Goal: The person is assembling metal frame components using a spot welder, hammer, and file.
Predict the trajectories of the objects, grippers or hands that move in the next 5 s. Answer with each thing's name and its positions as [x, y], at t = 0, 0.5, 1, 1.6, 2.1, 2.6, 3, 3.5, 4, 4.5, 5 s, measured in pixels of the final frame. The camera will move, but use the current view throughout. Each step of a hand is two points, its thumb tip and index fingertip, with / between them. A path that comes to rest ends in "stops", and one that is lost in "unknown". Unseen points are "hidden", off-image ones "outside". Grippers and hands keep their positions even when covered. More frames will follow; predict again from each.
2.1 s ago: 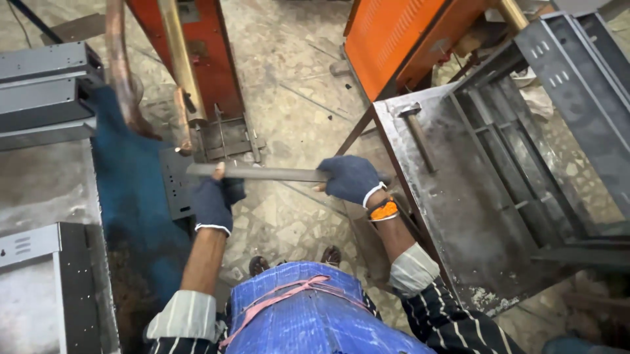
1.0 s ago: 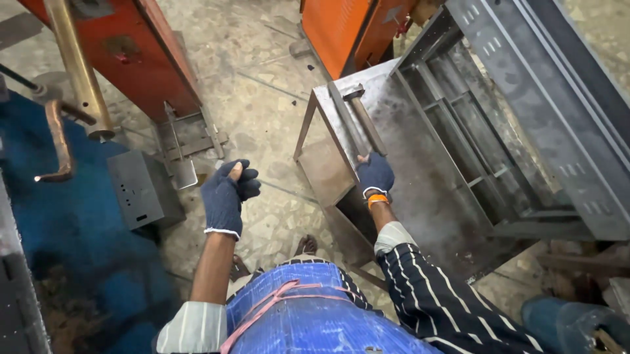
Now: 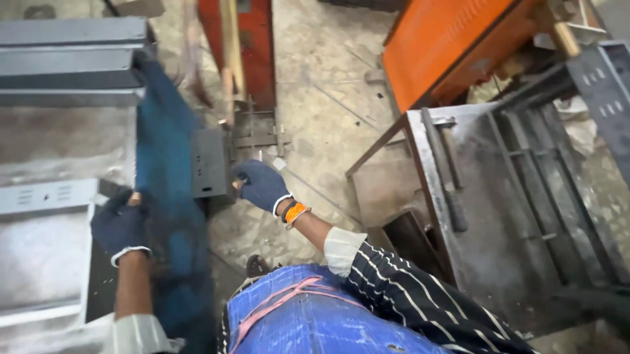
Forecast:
gray sheet-metal frame with vent slots: [44, 251] [12, 246] [44, 238] [228, 234] [355, 235] [316, 248] [245, 225] [230, 190] [225, 178] [208, 185] [205, 183]
left hand: [136, 198]/[130, 194] [122, 223]/[107, 228] [181, 208]/[169, 208] [351, 210]/[340, 215] [330, 209]/[330, 210] [290, 228]/[299, 232] [200, 214]/[223, 213] [239, 190]/[249, 181] [188, 177]/[178, 141] [169, 138]/[167, 134] [166, 143]/[168, 133]
right hand: [239, 185]/[236, 172] [190, 207]/[189, 197] [220, 191]/[222, 186] [348, 181]/[329, 184] [349, 188]/[333, 168] [305, 199]/[293, 185] [242, 166]/[237, 161] [244, 145]/[263, 113] [232, 185]/[233, 120] [228, 185]/[228, 121] [228, 187]/[224, 124]

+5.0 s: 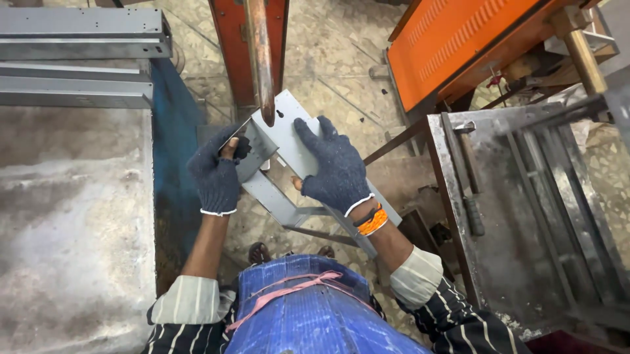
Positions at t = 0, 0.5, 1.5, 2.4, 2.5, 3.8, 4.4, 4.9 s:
gray sheet-metal frame with vent slots: [303, 180] [301, 182] [299, 187] [300, 186] [300, 186] [305, 181] [315, 174] [317, 182]
small flat metal strip: [235, 133] [236, 128] [237, 129] [245, 122] hidden hidden hidden hidden
left hand: [233, 138]/[235, 129] [234, 134]/[234, 125] [235, 134]/[243, 119] [246, 124]/[242, 100] [250, 122]/[247, 103] [267, 113]/[256, 91] [264, 117]/[268, 99] [257, 120]/[257, 107]

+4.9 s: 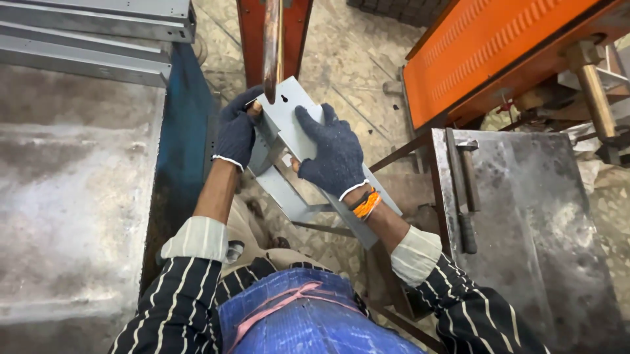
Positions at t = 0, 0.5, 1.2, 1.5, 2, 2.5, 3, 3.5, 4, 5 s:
left hand: [262, 103]/[263, 90] [264, 103]/[264, 93] [265, 105]/[272, 93] [268, 102]/[275, 95] [269, 103]/[275, 95] [271, 107]/[276, 94] [300, 124]/[243, 75] [294, 123]/[274, 99] [295, 121]/[275, 98] [295, 134]/[276, 102]

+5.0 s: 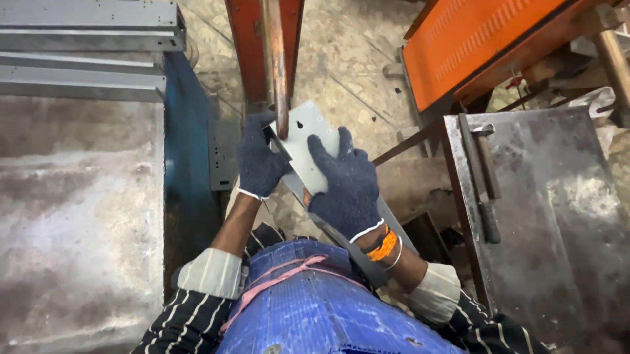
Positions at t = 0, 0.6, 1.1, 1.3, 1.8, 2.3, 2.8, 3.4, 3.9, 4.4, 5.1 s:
gray sheet-metal frame with vent slots: [327, 195] [323, 179] [324, 175] [334, 169] [345, 159] [348, 158] [345, 165] [338, 174] [345, 170] [346, 170] [351, 172]
left hand: [298, 148]/[274, 118] [295, 126]/[267, 104] [298, 136]/[264, 96] [297, 145]/[269, 103] [305, 154]/[265, 124] [308, 157]/[268, 130] [307, 151]/[269, 120] [308, 153]/[274, 119] [305, 151]/[273, 117] [309, 152]/[273, 122] [307, 156]/[273, 130]
right hand: [310, 192]/[309, 135] [302, 179]/[303, 120] [306, 175]/[301, 118] [319, 173]/[307, 116] [341, 170]/[308, 125] [341, 175]/[309, 130] [332, 174]/[311, 128] [331, 179]/[315, 128] [330, 179]/[314, 129] [329, 175]/[313, 128] [333, 181]/[316, 133]

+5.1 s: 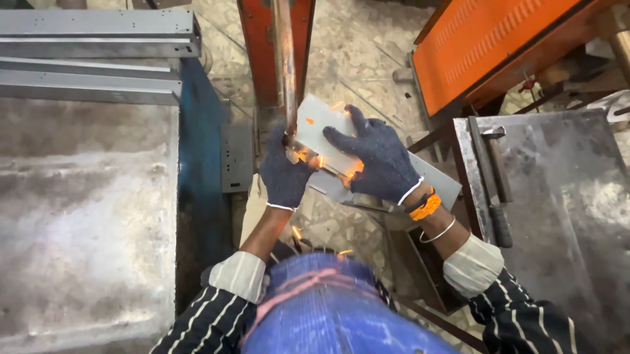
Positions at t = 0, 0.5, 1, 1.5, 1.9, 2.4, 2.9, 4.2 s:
hammer: [499, 164] [499, 164] [499, 164] [499, 164] [499, 164] [499, 164] [499, 164] [538, 158]
gray sheet-metal frame with vent slots: [360, 171] [350, 175] [320, 196] [385, 250] [411, 278] [407, 257] [395, 222] [367, 203]
small flat metal strip: hidden hidden hidden hidden hidden [355, 183] [374, 160] [354, 146]
left hand: [317, 155]/[284, 130] [319, 147]/[287, 113] [314, 157]/[300, 119] [316, 207]/[326, 179] [341, 227]/[345, 208] [339, 191]/[340, 197] [363, 166]/[357, 169] [343, 153]/[340, 155]
right hand: [342, 179]/[326, 132] [336, 179]/[324, 126] [323, 185]/[356, 125] [359, 240]/[387, 181] [388, 270]/[418, 211] [461, 281]/[522, 200] [498, 199]/[495, 151] [515, 176]/[528, 147]

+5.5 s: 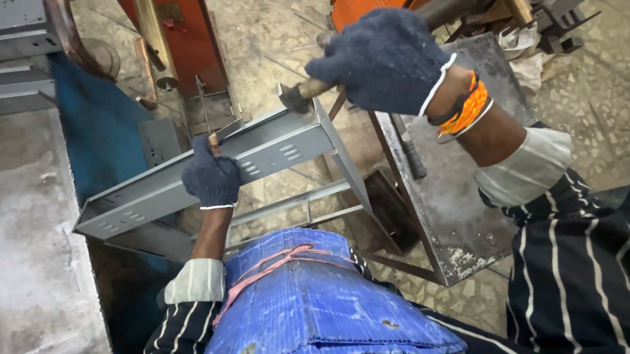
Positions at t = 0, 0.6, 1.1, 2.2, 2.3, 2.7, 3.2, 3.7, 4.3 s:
hammer: [349, 67] [411, 61] [408, 116] [392, 122] stops
gray sheet-metal frame with vent slots: [236, 192] [242, 190] [245, 189] [246, 177] [238, 176] [207, 180] [167, 191] [190, 197] [120, 240]
small flat metal strip: [227, 131] [229, 131] [225, 131] [278, 127] [253, 128] [233, 127] [197, 148] [61, 161] [101, 165]
left hand: [214, 142]/[213, 144] [211, 149]/[211, 141] [210, 137]/[211, 146] [265, 143]/[264, 139] [247, 151]/[246, 145] [223, 149]/[222, 136] [210, 162]/[190, 141] [45, 158]/[63, 178] [73, 170]/[101, 177]
right hand: [342, 86]/[321, 75] [402, 75]/[392, 57] [398, 124]/[411, 94] [290, 158]/[291, 149] [293, 159]/[296, 147] [288, 162]/[292, 144] [226, 182]/[239, 173] [244, 178]/[262, 174] [176, 205]/[174, 159]

